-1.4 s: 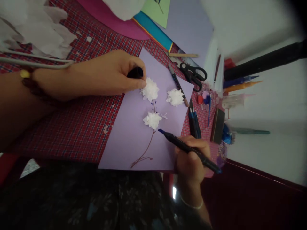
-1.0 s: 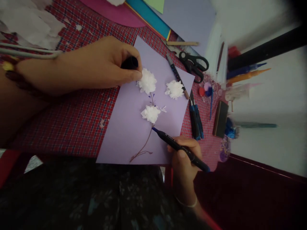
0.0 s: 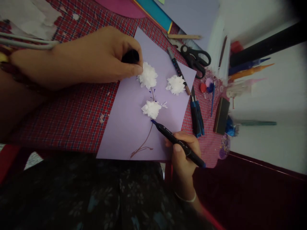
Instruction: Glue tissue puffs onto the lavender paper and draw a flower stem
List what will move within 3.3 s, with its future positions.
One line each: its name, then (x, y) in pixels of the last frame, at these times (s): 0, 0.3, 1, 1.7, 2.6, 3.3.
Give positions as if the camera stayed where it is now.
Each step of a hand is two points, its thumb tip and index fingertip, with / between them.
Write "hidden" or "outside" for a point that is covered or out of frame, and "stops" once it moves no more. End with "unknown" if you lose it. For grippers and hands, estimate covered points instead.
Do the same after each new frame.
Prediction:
black marker with blue tip: (179, 144) (178, 144) (181, 146) (182, 146) (185, 148) (187, 149)
right hand: (174, 145)/(176, 139) (173, 145)/(175, 140) (178, 146)/(177, 141) (181, 146)/(179, 141) (176, 145)/(179, 139) (180, 146)/(181, 141)

